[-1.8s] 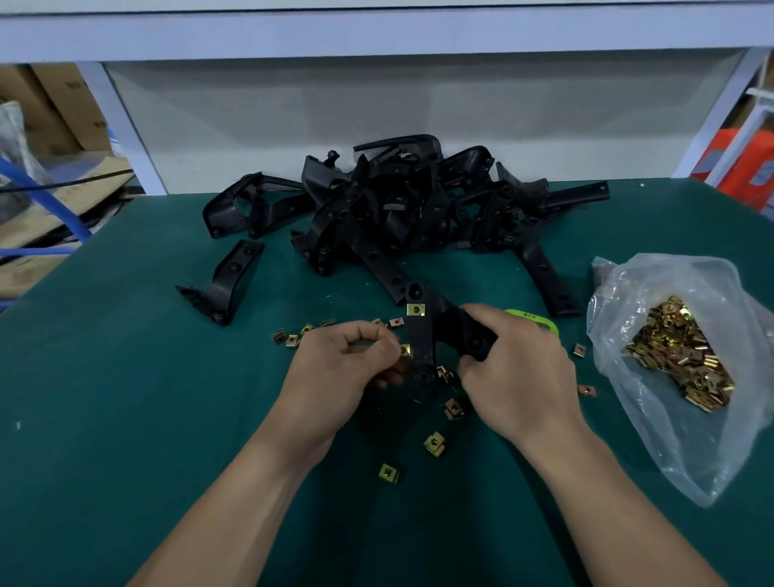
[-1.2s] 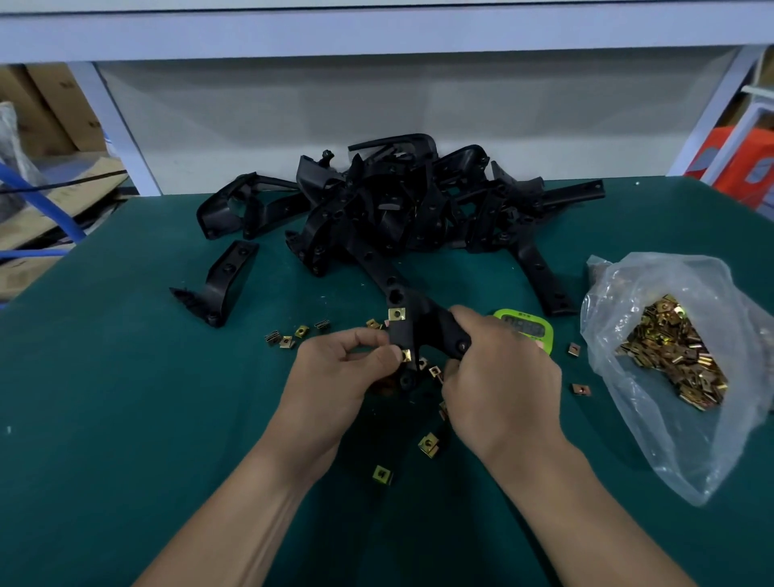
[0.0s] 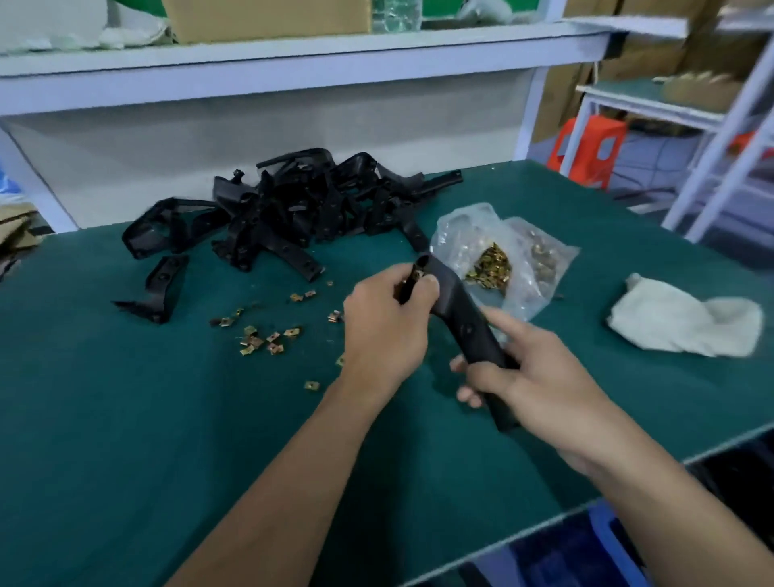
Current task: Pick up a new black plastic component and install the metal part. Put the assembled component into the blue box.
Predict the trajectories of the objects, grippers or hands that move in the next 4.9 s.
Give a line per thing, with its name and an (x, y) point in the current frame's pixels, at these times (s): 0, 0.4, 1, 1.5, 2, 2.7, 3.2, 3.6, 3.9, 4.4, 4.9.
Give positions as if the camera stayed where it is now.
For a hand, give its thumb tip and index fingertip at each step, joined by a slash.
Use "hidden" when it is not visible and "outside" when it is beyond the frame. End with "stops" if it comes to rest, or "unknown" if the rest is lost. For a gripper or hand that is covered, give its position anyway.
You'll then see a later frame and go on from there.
black plastic bracket: (460, 312) outside hidden hidden hidden hidden hidden hidden hidden hidden hidden
black plastic bracket: (285, 251) (285, 251) (285, 251) (285, 251) (285, 251) (284, 246) (342, 262) (355, 266) (364, 258) (359, 258) (350, 270)
left hand: (427, 279)/(417, 308) outside outside (758, 349)/outside (326, 288)/(340, 275) (281, 300)/(296, 297) (292, 288)/(295, 284) (336, 318)/(340, 301) (328, 316)/(341, 304) (324, 298)/(326, 293) (306, 274)/(305, 293)
right hand: (468, 374)/(446, 314) outside outside (734, 376)/(704, 360) (363, 290)/(341, 273) (297, 271)/(301, 242) (362, 295)/(368, 282) (363, 297)/(373, 289) (367, 289)/(381, 283) (364, 292)/(380, 289) (361, 298)/(370, 288)

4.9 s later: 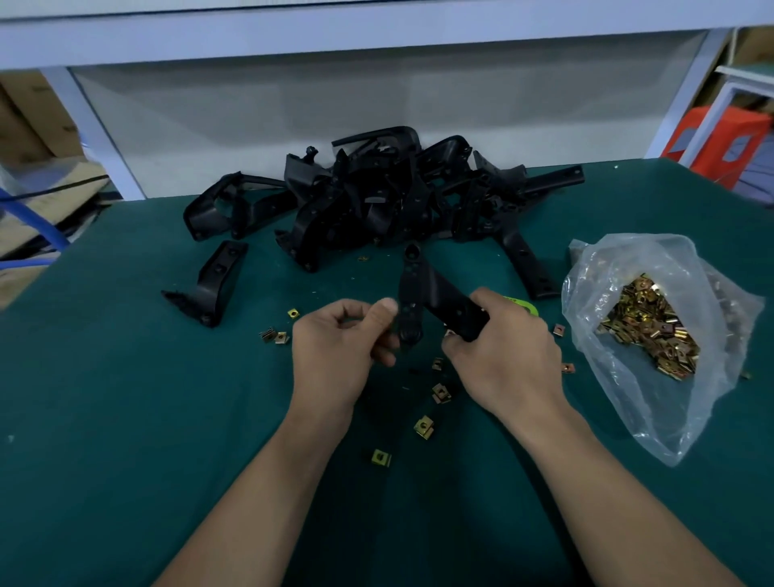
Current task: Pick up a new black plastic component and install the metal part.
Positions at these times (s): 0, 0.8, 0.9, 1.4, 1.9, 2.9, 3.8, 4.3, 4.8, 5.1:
black plastic bracket: (444, 300) (422, 322) (419, 323) (420, 321) (416, 323) (421, 320) (469, 288) (452, 300) (450, 304) (446, 305)
brass clip nut: hidden (367, 309) (371, 309) (366, 310) (366, 312) (370, 315) (435, 255) (414, 277) (411, 284) (409, 282)
left hand: (387, 299)/(383, 326) (357, 288)/(371, 321) (359, 286)/(373, 320) (354, 288)/(372, 309) (354, 290)/(365, 327) (385, 306)/(393, 335) (402, 324)/(412, 315) (393, 302)/(406, 341) (393, 302)/(402, 336) (390, 301)/(396, 343)
right hand: (451, 336)/(466, 325) (445, 352)/(452, 335) (443, 354)/(449, 338) (446, 354)/(453, 339) (443, 352)/(446, 338) (448, 354)/(450, 341) (468, 326)/(484, 327) (461, 335)/(476, 335) (465, 338)/(478, 337) (458, 342)/(472, 339)

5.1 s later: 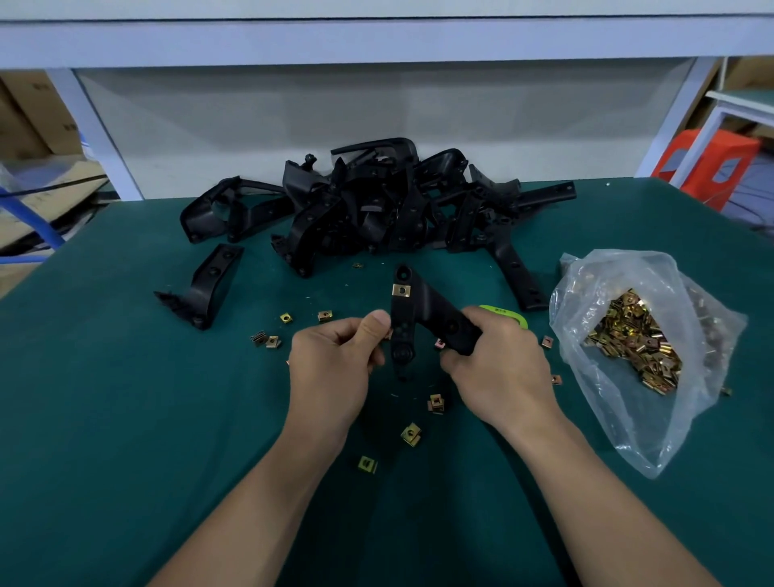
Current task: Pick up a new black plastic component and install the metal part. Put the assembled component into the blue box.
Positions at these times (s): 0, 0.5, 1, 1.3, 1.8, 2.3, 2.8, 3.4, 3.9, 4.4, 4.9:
black plastic bracket: (437, 313) (433, 315) (437, 308) (430, 311) (418, 303) outside hidden hidden hidden hidden hidden
brass clip nut: (402, 290) (394, 294) (398, 287) (387, 292) (373, 281) outside outside hidden hidden hidden hidden
brass clip nut: (388, 334) (382, 331) (385, 324) (383, 330) (364, 321) outside outside hidden hidden hidden hidden
left hand: (382, 308)/(386, 349) (371, 307)/(377, 362) (416, 328)/(393, 358) (394, 332)/(381, 371) (388, 312)/(370, 356) outside/(767, 484) outside outside (699, 397)/(665, 448) (360, 334)/(341, 311) (345, 314)/(374, 308)
right hand: (448, 351)/(462, 348) (447, 350)/(459, 346) (445, 342)/(454, 335) (442, 345)/(448, 338) (433, 355)/(438, 335) outside unknown

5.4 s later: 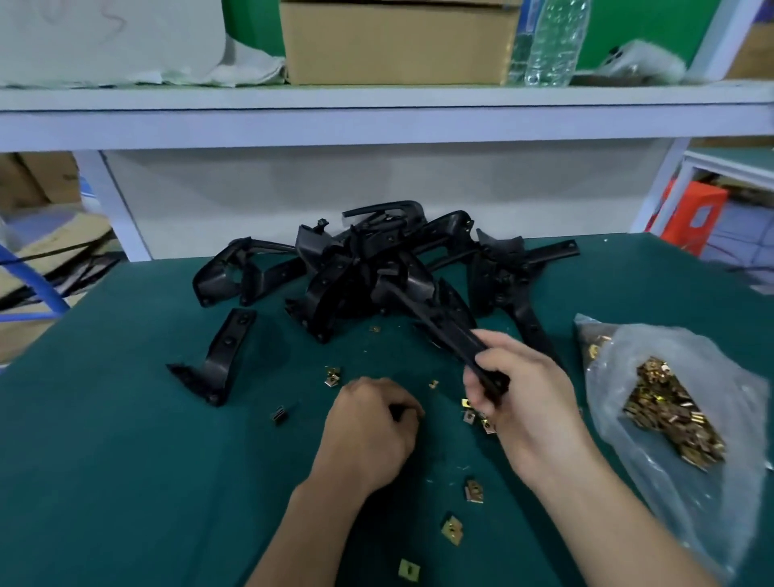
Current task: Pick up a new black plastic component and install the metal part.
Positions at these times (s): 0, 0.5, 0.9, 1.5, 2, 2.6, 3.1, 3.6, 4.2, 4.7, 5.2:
black plastic bracket: (441, 327) (452, 387) (452, 430) (472, 439) (504, 428) (495, 448) (494, 452) (489, 451) (483, 456) (480, 472) (483, 464)
brass clip nut: hidden hidden hidden hidden hidden (453, 425) (458, 436) (457, 444) (451, 449) (465, 464) (466, 440)
left hand: (407, 411)/(424, 415) (385, 433)/(409, 422) (405, 439)/(428, 436) (401, 415)/(420, 413) (403, 409)/(397, 384) (437, 426)/(463, 415) (448, 436)/(462, 439) (456, 443)/(467, 448) (449, 452)/(455, 456) (472, 465)/(465, 490) (472, 425)/(488, 482)
right hand: (475, 363)/(462, 337) (533, 395)/(510, 409) (475, 446)/(474, 395) (468, 448)/(495, 453) (495, 455)/(489, 406) (491, 476)/(478, 416) (495, 470)/(476, 411) (500, 462)/(477, 407) (505, 466)/(472, 411) (480, 496)/(460, 434) (472, 485)/(451, 454)

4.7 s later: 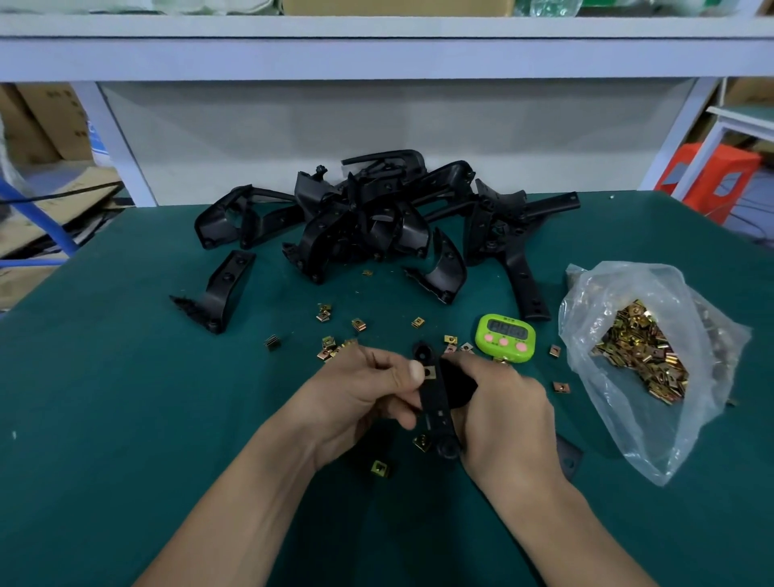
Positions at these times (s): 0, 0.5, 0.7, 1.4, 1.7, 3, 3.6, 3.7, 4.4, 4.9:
black plastic bracket: (447, 387) (451, 379) (446, 368) (480, 348) (476, 351) (488, 336) (491, 345) (470, 368) (466, 351) (458, 344)
brass clip nut: (429, 373) (433, 353) (411, 331) (466, 308) (460, 309) hidden hidden (455, 312) (447, 322) (435, 319)
brass clip nut: hidden hidden hidden hidden hidden hidden (441, 399) (439, 394) (420, 359) (422, 364)
left hand: (434, 371)/(429, 396) (439, 340)/(450, 389) (407, 329)/(422, 368) (438, 395)/(441, 361) (410, 381)/(419, 374) (421, 376)/(420, 358) (442, 408)/(447, 391) (445, 424)/(456, 399) (412, 339)/(430, 365) (416, 341)/(429, 369)
right hand: (450, 413)/(435, 359) (442, 401)/(425, 375) (451, 388)/(450, 353) (480, 370)/(479, 365) (478, 368)/(479, 379) (500, 376)/(493, 369) (471, 421)/(485, 411) (457, 421)/(465, 408) (467, 372)/(481, 344) (453, 359)/(460, 322)

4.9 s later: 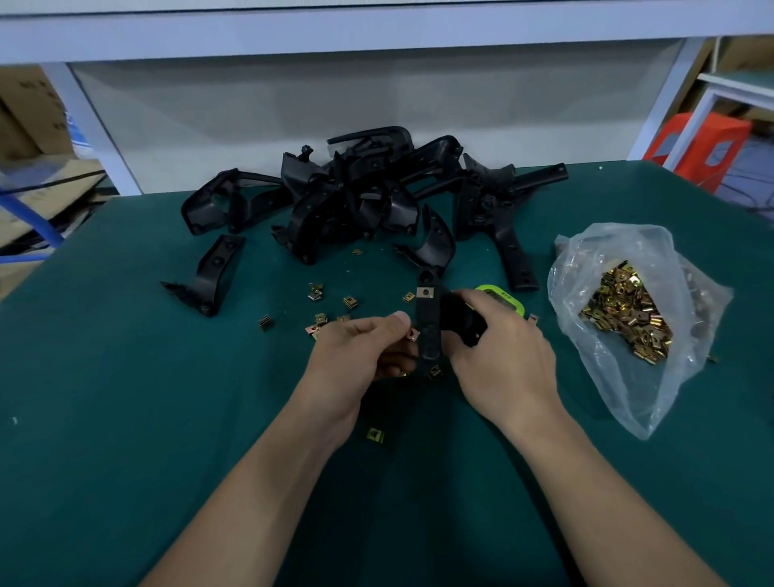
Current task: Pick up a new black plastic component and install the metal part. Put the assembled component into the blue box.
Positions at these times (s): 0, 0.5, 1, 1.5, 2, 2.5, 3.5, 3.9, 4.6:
black plastic bracket: (447, 315) (445, 316) (452, 312) (447, 314) (453, 309) (456, 312) (550, 348) outside hidden
brass clip nut: (424, 292) (419, 302) (426, 301) (416, 309) (421, 294) (423, 299) (487, 279) outside hidden
brass clip nut: (412, 334) (408, 340) (411, 338) (413, 336) (416, 334) hidden hidden outside hidden
left hand: (405, 313)/(419, 338) (404, 323)/(407, 348) (430, 326)/(423, 351) (435, 339)/(420, 361) (439, 325)/(409, 375) (415, 321)/(408, 307) (496, 313)/(465, 340) outside outside
right hand: (443, 329)/(448, 294) (445, 333)/(452, 293) (448, 332)/(459, 295) (450, 335)/(458, 295) (444, 326)/(458, 303) (452, 330)/(462, 301) (566, 444)/(542, 353) outside outside

